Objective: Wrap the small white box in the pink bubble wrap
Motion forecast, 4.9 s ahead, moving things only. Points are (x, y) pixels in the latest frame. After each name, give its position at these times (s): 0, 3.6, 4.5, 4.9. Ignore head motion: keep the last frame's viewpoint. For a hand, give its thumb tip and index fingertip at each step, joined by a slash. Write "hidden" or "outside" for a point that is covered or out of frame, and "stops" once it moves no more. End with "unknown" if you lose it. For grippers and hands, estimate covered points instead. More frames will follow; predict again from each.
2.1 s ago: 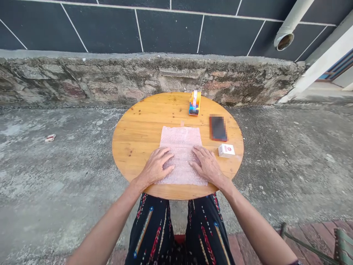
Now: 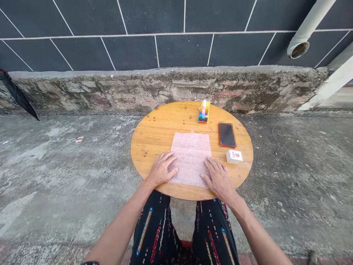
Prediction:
small white box with red logo: (234, 157) (226, 154) (189, 152) (189, 153)
left hand: (176, 169)/(177, 158) (136, 180)/(132, 187) stops
right hand: (203, 173)/(204, 162) (226, 160)/(230, 147) (190, 158)/(190, 147) (190, 159)/(190, 147)

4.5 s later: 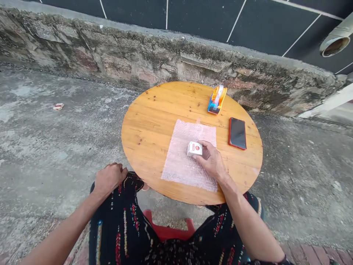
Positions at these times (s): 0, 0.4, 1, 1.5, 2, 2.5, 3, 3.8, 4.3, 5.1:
pink bubble wrap sheet: (191, 155) (191, 155) (191, 155) (191, 155) (191, 155) (193, 151) (195, 142) (194, 149) (195, 148) (195, 142)
left hand: (127, 167)/(121, 174) (128, 167)/(123, 174) (127, 165)/(123, 173) (169, 193)/(174, 183) (185, 182)/(190, 176) (185, 176)/(192, 170) (192, 148)/(193, 150) (188, 156)/(192, 159) (190, 154)/(193, 157) (199, 142)/(198, 143)
right hand: (195, 155)/(198, 142) (195, 156)/(197, 143) (202, 159)/(204, 146) (204, 184)/(199, 180) (202, 188)/(202, 181) (208, 178)/(203, 179) (218, 152)/(217, 145) (198, 156)/(193, 142) (199, 153)/(195, 138) (216, 144)/(212, 135)

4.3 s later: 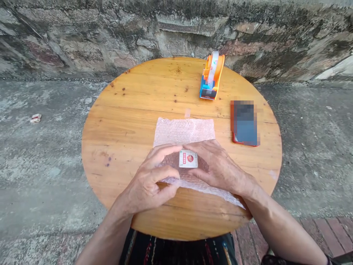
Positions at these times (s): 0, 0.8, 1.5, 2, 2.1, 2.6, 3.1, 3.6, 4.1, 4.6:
pink bubble wrap sheet: (186, 156) (187, 145) (189, 150) (190, 146) (189, 146) (184, 146) (184, 145) (184, 144) stops
left hand: (174, 177)/(179, 181) (187, 154)/(186, 154) (183, 157)/(184, 151) (184, 158)/(186, 151) (179, 157)/(181, 150) (142, 179)/(141, 169) (165, 171)/(160, 170) (171, 164)/(164, 165) (168, 163)/(154, 152) (168, 166)/(165, 170)
right hand: (190, 169)/(181, 148) (213, 153)/(206, 139) (216, 147)/(212, 136) (194, 174)/(186, 166) (194, 174)/(187, 167) (194, 174)/(188, 168) (194, 173)/(190, 171) (193, 173)/(189, 170) (192, 172)/(188, 170) (189, 172)/(185, 169)

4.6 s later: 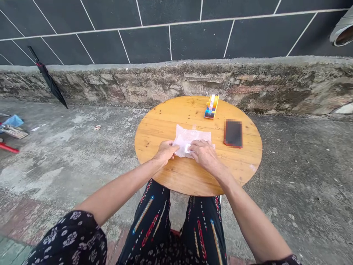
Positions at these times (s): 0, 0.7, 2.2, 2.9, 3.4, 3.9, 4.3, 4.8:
small white box with red logo: (189, 149) (191, 151) (193, 151) (194, 151) (197, 152) (198, 153) (194, 152) (192, 152)
pink bubble wrap sheet: (191, 142) (196, 141) (199, 145) (199, 144) (200, 145) (200, 143) (196, 142) (193, 139)
left hand: (180, 147)/(178, 149) (190, 148)/(190, 149) (188, 154)/(192, 156) (188, 153)/(196, 156) (190, 155)/(196, 158) (190, 153)/(197, 157) (189, 152)/(194, 152) (188, 152)/(193, 152)
right hand: (191, 153)/(189, 151) (192, 151)/(192, 146) (217, 154)/(218, 148) (205, 156)/(205, 158) (205, 156)/(208, 160) (204, 155)/(204, 156) (200, 152)/(199, 154) (194, 151)/(192, 146)

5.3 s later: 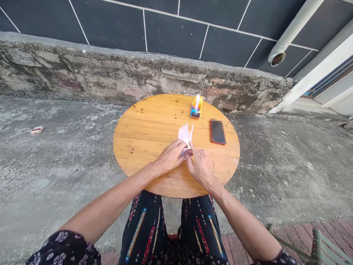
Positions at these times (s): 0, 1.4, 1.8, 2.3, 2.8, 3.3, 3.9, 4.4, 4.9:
small white box with red logo: (185, 153) (186, 154) (187, 154) (187, 153) (187, 153) (187, 153) (186, 152) (188, 171) (185, 176)
pink bubble wrap sheet: (185, 141) (187, 143) (186, 143) (186, 143) (186, 145) (187, 142) (187, 142) (186, 158) (184, 165)
left hand: (184, 154)/(188, 152) (184, 154)/(187, 156) (184, 153)/(186, 155) (184, 153)/(187, 154) (184, 153)/(187, 155) (185, 153)/(188, 154) (184, 153)/(187, 154) (186, 172)/(187, 174) (182, 191)/(190, 174)
right hand: (188, 156)/(187, 141) (199, 147)/(194, 144) (193, 139)/(186, 137) (190, 138)/(186, 139) (187, 140)/(182, 143) (194, 157)/(191, 142) (187, 158)/(187, 141) (190, 175)/(185, 158) (189, 179)/(186, 168)

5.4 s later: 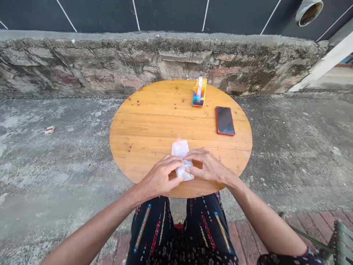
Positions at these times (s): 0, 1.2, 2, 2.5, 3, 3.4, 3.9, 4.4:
small white box with red logo: (185, 171) (181, 155) (182, 160) stops
pink bubble wrap sheet: (183, 161) (181, 154) (182, 160) stops
left hand: (182, 176)/(191, 165) (178, 163)/(178, 146) (177, 157)/(181, 153) (180, 164)/(183, 158) stops
right hand: (187, 169)/(181, 163) (181, 162)/(177, 155) (182, 156)/(186, 155) (192, 148)/(187, 148) (183, 140)/(181, 137) (186, 140)/(183, 139) (179, 137)/(183, 145) (186, 143)/(180, 140)

